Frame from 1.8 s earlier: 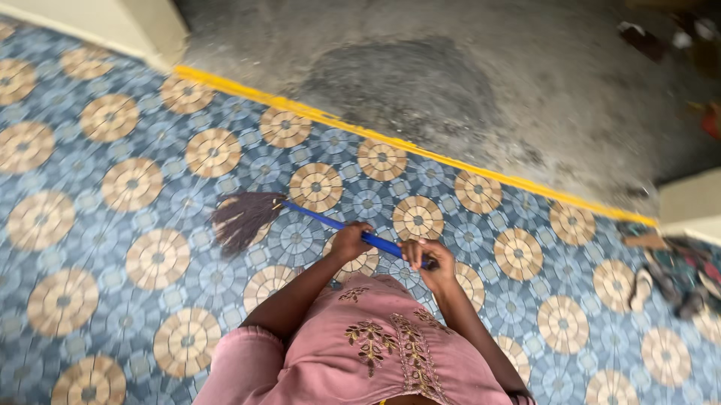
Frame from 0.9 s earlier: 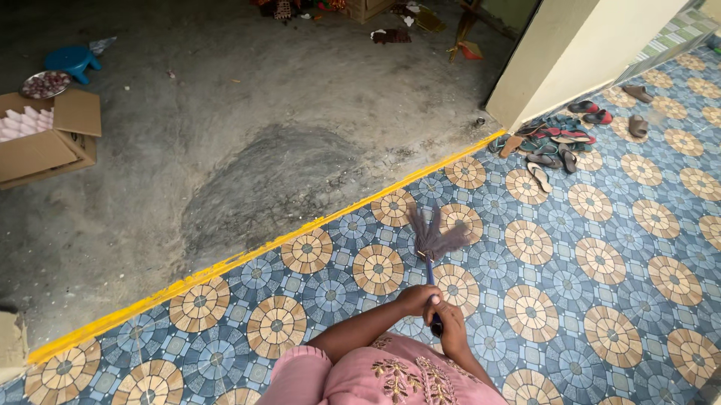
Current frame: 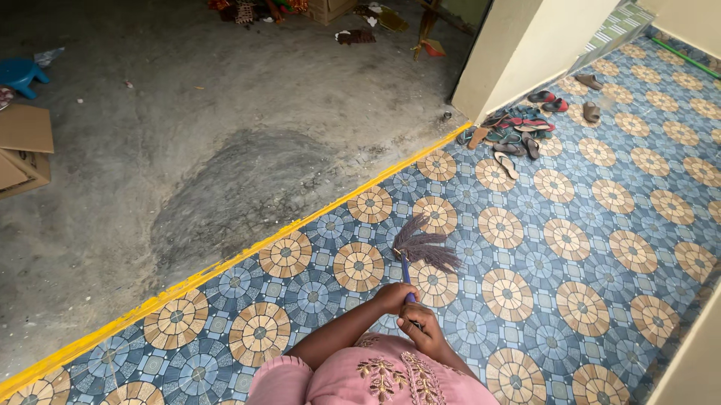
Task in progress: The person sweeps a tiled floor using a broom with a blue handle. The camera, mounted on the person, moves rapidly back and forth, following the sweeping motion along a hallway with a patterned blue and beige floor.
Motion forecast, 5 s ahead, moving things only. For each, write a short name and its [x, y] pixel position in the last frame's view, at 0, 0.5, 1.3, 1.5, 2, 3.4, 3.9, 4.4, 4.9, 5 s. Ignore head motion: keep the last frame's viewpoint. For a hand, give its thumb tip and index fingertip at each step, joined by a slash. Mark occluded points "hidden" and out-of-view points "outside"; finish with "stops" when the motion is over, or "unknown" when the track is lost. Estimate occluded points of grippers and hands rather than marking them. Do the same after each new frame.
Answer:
broom with blue handle: [406, 268] [416, 265] [434, 267] stops
left hand: [415, 309]/[418, 299] [425, 309]/[426, 299] [435, 309]/[435, 303] [436, 309]/[438, 304] [439, 310]/[441, 305] stops
right hand: [399, 321]/[407, 327] [413, 320]/[422, 328] [435, 325]/[444, 334] [437, 326]/[444, 334] [441, 328]/[448, 337] [441, 330]/[447, 337] [442, 330]/[447, 338] [446, 329]/[449, 336] stops

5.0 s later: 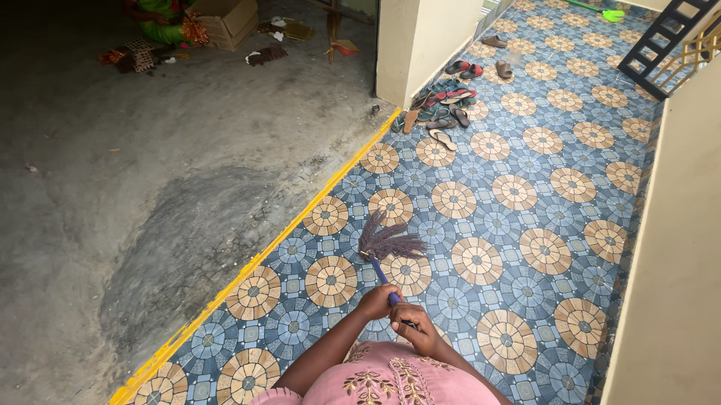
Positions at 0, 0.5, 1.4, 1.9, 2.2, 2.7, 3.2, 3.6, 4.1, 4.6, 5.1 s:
broom with blue handle: [377, 269] [367, 270] [360, 289] [324, 369] outside outside outside [503, 402] [580, 369] outside outside
left hand: [398, 307]/[399, 299] [393, 303]/[394, 298] [381, 319]/[382, 314] [354, 387]/[352, 382] outside outside outside [546, 385]/[539, 369] [593, 379]/[586, 371] outside outside
right hand: [393, 325]/[400, 330] [389, 327]/[394, 330] [377, 367]/[386, 360] outside outside outside outside outside outside outside outside

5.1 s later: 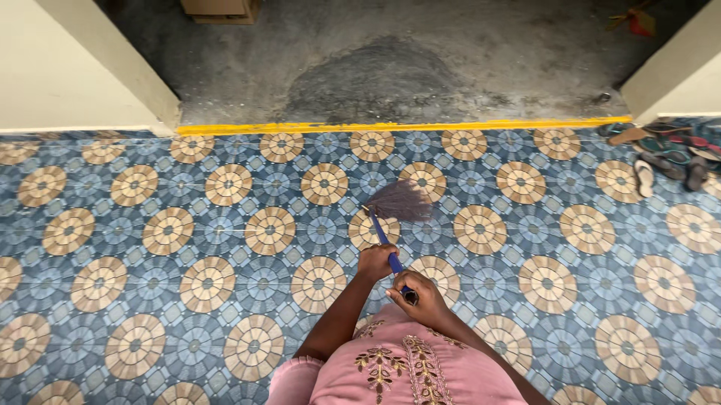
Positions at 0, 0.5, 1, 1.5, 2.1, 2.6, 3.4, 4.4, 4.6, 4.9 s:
broom with blue handle: [380, 231] [323, 217] [350, 176] [513, 141] [652, 227] [645, 255] [533, 156] [441, 180] [466, 206] [552, 269]
left hand: [396, 260]/[397, 255] [363, 242]/[363, 230] [397, 198]/[392, 185] [529, 195]/[535, 185] [602, 266]/[614, 268] [582, 261]/[598, 265] [502, 187]/[512, 182] [454, 234]/[456, 228] [475, 260]/[479, 254] [548, 328]/[552, 324]
right hand: [388, 293]/[400, 290] [390, 256]/[387, 248] [444, 184]/[445, 180] [579, 196]/[582, 196] [593, 249]/[601, 255] [563, 212]/[574, 221] [477, 182]/[488, 180] [471, 253]/[475, 254] [495, 281]/[503, 285] [574, 358]/[583, 366]

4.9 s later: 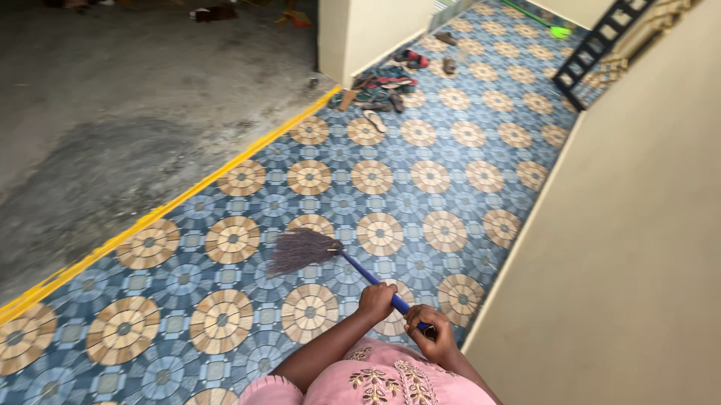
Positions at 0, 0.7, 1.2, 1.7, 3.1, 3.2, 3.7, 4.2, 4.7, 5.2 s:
broom with blue handle: [355, 264] [456, 295] [379, 274] [231, 281] [267, 199] [295, 181] [397, 155] [410, 122] [380, 97] [297, 101]
left hand: [392, 301]/[392, 295] [445, 328]/[452, 320] [375, 303]/[381, 297] [270, 309]/[270, 295] [323, 215]/[320, 202] [342, 207]/[342, 194] [406, 202]/[412, 193] [404, 147]/[410, 148] [376, 119]/[376, 121] [313, 130]/[308, 123]
right hand: [406, 327]/[413, 328] [427, 335]/[437, 335] [346, 329]/[359, 327] [272, 344]/[271, 335] [351, 200]/[351, 193] [371, 196]/[370, 189] [403, 186]/[406, 181] [373, 118]/[374, 114] [352, 83]/[352, 79] [306, 107]/[303, 101]

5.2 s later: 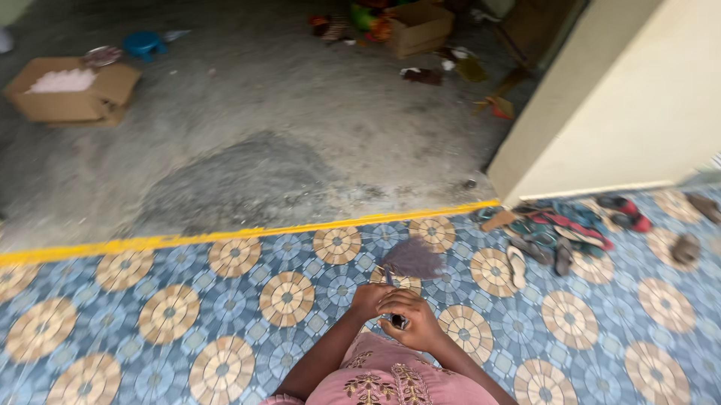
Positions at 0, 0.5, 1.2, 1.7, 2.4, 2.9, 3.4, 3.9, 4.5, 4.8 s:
broom with blue handle: [391, 278] [213, 337] outside outside [193, 359] [153, 391] outside outside outside outside
left hand: [396, 306]/[396, 291] [269, 349]/[265, 340] outside outside [255, 372]/[252, 359] [206, 397]/[207, 380] outside outside outside outside
right hand: [379, 322]/[381, 314] [295, 385]/[289, 375] outside outside outside outside outside outside outside outside

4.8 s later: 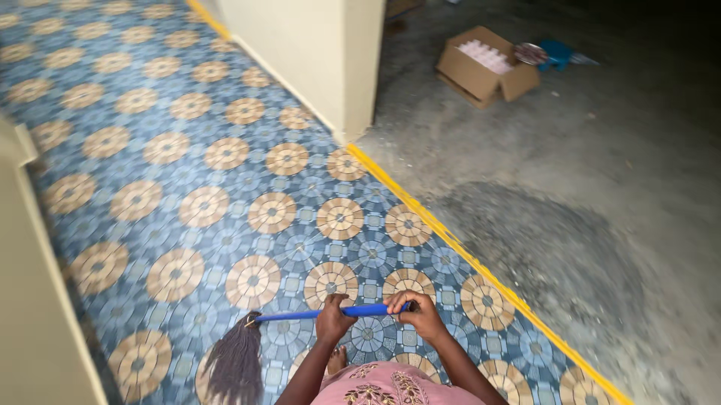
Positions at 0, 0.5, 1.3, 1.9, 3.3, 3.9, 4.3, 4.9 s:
broom with blue handle: [291, 316] [376, 269] outside outside [350, 384] outside outside outside
left hand: [355, 317]/[347, 296] [418, 326]/[426, 309] outside outside outside outside outside outside
right hand: [397, 320]/[399, 313] [452, 370]/[459, 365] outside outside outside outside outside outside

